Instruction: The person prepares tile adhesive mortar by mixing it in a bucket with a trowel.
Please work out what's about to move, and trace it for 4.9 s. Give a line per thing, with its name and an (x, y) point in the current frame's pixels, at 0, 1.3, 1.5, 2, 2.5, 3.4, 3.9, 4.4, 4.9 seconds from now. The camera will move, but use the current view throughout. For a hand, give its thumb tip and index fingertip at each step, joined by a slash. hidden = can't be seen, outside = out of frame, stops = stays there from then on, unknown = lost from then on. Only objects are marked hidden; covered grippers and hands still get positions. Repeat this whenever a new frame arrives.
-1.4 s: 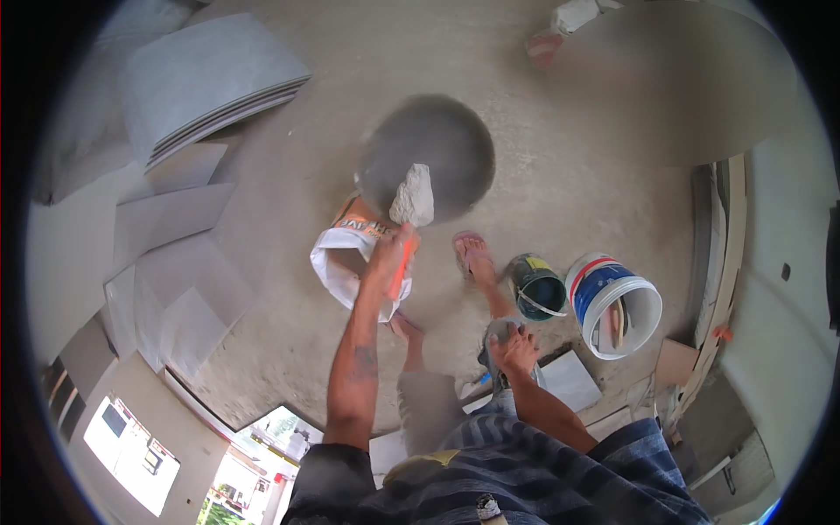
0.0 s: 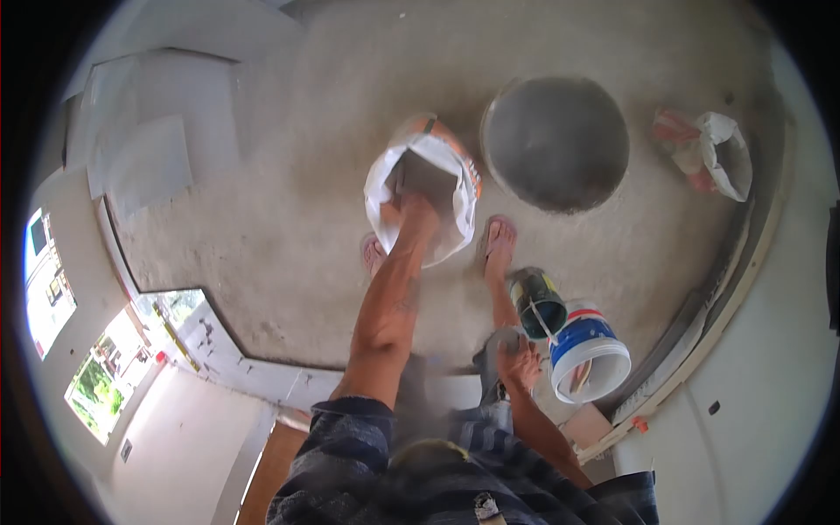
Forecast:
orange-handled steel trowel: hidden (440, 246) (446, 238) (427, 222) (396, 273) (551, 165) (416, 271) (406, 234) (399, 209)
left hand: (426, 208)/(418, 202) (454, 208)/(458, 219) (451, 202)/(455, 215) (422, 215)/(434, 226) (384, 288)/(399, 290) (555, 155)/(554, 166) (411, 293)/(420, 294) (432, 200)/(425, 180) (427, 234)/(417, 231)
right hand: (501, 342)/(522, 332) (508, 341)/(528, 330) (506, 345)/(526, 334) (498, 354)/(517, 345) (498, 348)/(517, 339) (520, 353)/(533, 349) (505, 350)/(523, 345) (495, 349)/(515, 343) (495, 349)/(515, 341)

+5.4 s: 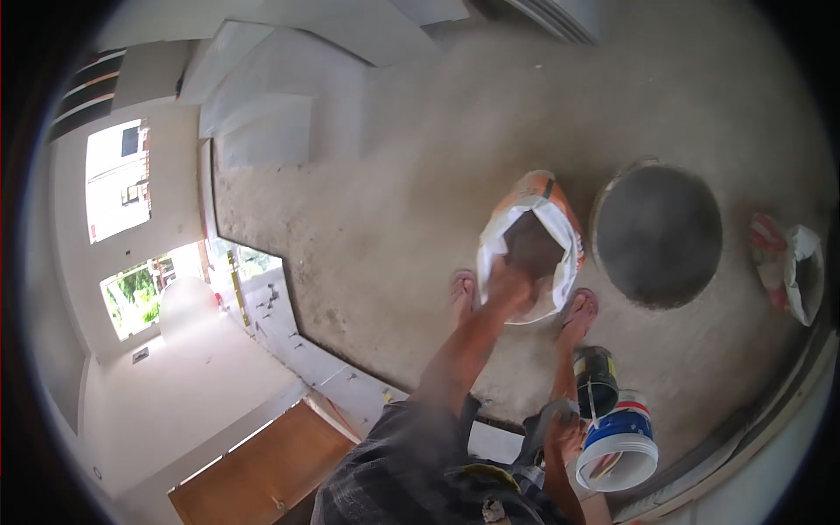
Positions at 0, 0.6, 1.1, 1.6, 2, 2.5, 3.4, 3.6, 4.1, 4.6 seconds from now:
orange-handled steel trowel: hidden hidden hidden (520, 278) (505, 315) (611, 300) (701, 237) (677, 235) (660, 236) (687, 256)
left hand: (526, 270)/(525, 266) (537, 277)/(529, 279) (545, 265)/(542, 267) (518, 283)/(523, 290) (490, 326)/(488, 341) (598, 308)/(581, 323) (687, 240)/(684, 234) (667, 248)/(667, 240) (638, 249)/(639, 237) (674, 312)/(662, 288)
right hand: (558, 414)/(576, 415) (560, 420)/(578, 419) (550, 417)/(570, 414) (537, 417)/(557, 416) (536, 420)/(555, 417) (561, 420)/(578, 415) (581, 421)/(590, 420) (575, 425)/(585, 423) (582, 423)/(590, 421) (563, 420)/(578, 418)

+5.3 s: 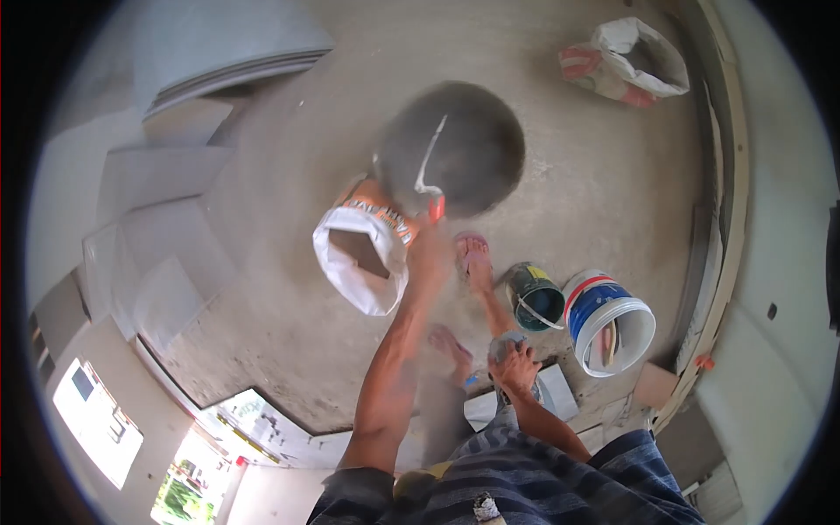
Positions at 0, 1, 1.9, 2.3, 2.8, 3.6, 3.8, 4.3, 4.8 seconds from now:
orange-handled steel trowel: (425, 181) (304, 457) (520, 273) (639, 69) (608, 22) (699, 18) (726, 16) (806, 149) (776, 251)
white cement sack with red print: (626, 62) (626, 62) (626, 62) (626, 62) (627, 66) (688, 65) (705, 60) (660, 123) (659, 186)
left hand: (440, 221)/(431, 227) (321, 469)/(321, 472) (552, 335)/(527, 325) (664, 122)/(642, 109) (632, 54)/(609, 32) (721, 52)/(716, 50) (755, 63)/(753, 63) (813, 171)/(817, 173) (799, 232)/(788, 226)
right hand: (492, 359)/(510, 343) (526, 469)/(529, 456) (676, 268)/(671, 266) (725, 151)/(708, 142) (693, 196)/(684, 197) (707, 181)/(696, 181) (705, 167)/(687, 177) (675, 140)/(659, 155) (709, 199)/(692, 209)

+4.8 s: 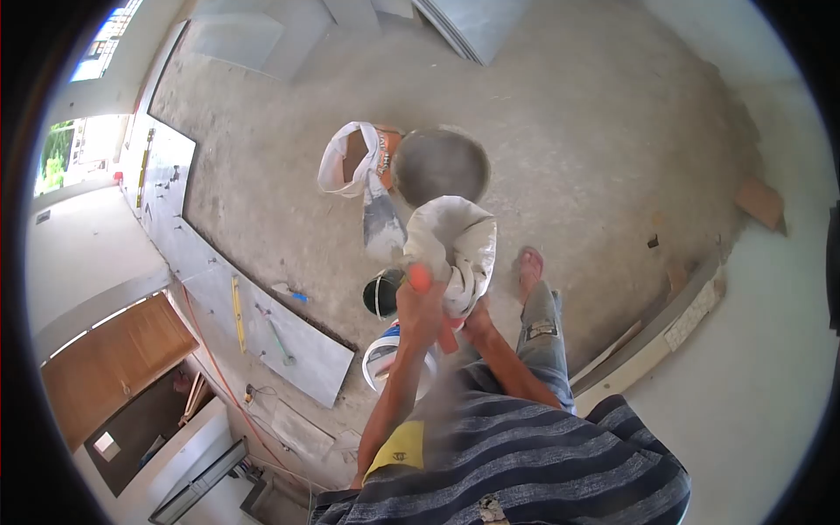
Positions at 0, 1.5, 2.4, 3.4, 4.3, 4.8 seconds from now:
orange-handled steel trowel: (398, 253) (410, 193) (396, 186) (394, 232) (404, 332) (426, 382)
white cement sack with red print: (450, 256) (451, 247) (442, 230) (449, 237) (453, 264) (460, 303)
left hand: (437, 284)/(437, 279) (439, 204)/(430, 217) (421, 200)/(419, 207) (427, 240)/(423, 250) (435, 330)/(434, 333) (453, 387)/(452, 390)
right hand: (460, 281)/(452, 283) (465, 280)/(457, 288) (456, 247)/(453, 256) (477, 270)/(474, 281) (453, 222)/(459, 222) (453, 291)/(461, 287)

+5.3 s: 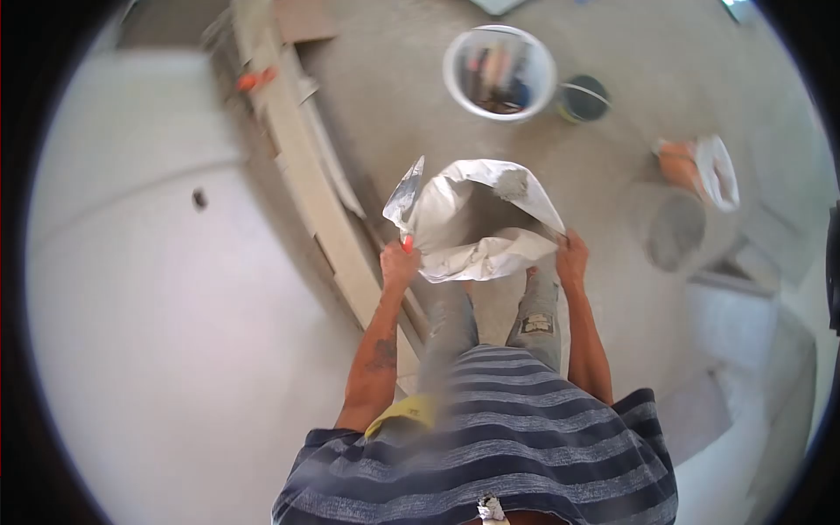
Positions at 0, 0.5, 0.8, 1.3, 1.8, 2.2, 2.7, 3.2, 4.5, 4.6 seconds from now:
orange-handled steel trowel: (403, 220) (384, 265) (398, 262) (399, 255) (391, 261) (409, 313) (425, 427) (446, 289) (716, 261) (715, 255)
white cement sack with red print: (483, 222) (477, 224) (474, 220) (465, 225) (468, 224) (477, 234) (519, 330) (505, 290) (668, 296) (667, 292)
left hand: (414, 250)/(407, 247) (417, 281)/(408, 279) (429, 279)/(416, 279) (425, 265)/(415, 265) (423, 270)/(415, 271) (439, 322)/(429, 326) (472, 427)/(464, 428) (528, 323)/(514, 327) (709, 280)/(708, 274) (709, 275)/(708, 269)
right hand: (561, 235)/(563, 236) (564, 213)/(567, 212) (560, 200)/(561, 200) (548, 231)/(548, 228) (519, 186)/(518, 178) (526, 157)/(509, 150) (606, 301)/(593, 291) (634, 342)/(637, 329) (687, 345)/(688, 338) (689, 340)/(689, 333)

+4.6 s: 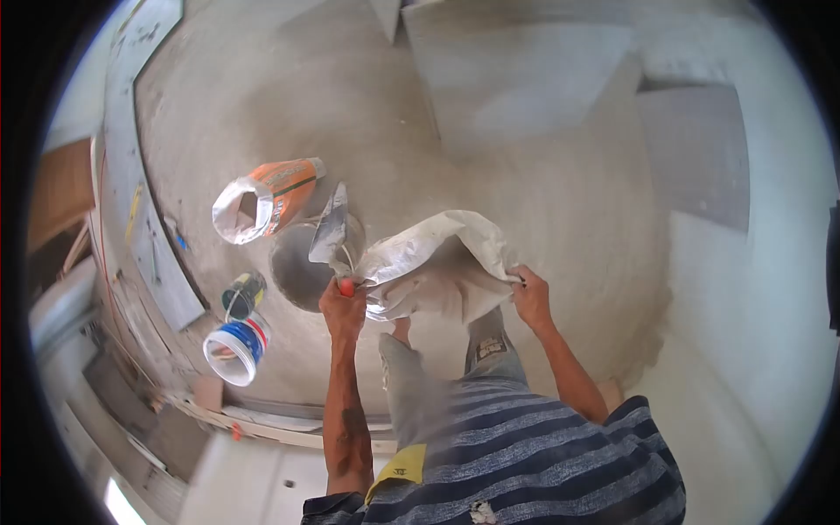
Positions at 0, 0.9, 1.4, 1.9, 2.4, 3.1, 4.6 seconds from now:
orange-handled steel trowel: (335, 256) (306, 181) (351, 92) (316, 199) (375, 311) (430, 353) (361, 357)
orange and white tile adhesive bag: (264, 201) (264, 201) (264, 201) (264, 201) (264, 201) (265, 206) (364, 96)
white cement sack with red print: (437, 268) (377, 119) (403, 56) (387, 63) (396, 47) stops
left hand: (360, 286)/(353, 280) (343, 195)/(336, 203) (374, 91)/(368, 97) (341, 189)/(340, 205) (402, 316)/(399, 322) (444, 334)/(449, 343) (391, 356)/(400, 370)
right hand: (519, 283)/(511, 270) (373, 12)/(362, 12) outside (342, 64)/(345, 63) (281, 210)/(289, 187) (286, 204)/(289, 198) (426, 133)/(431, 115)

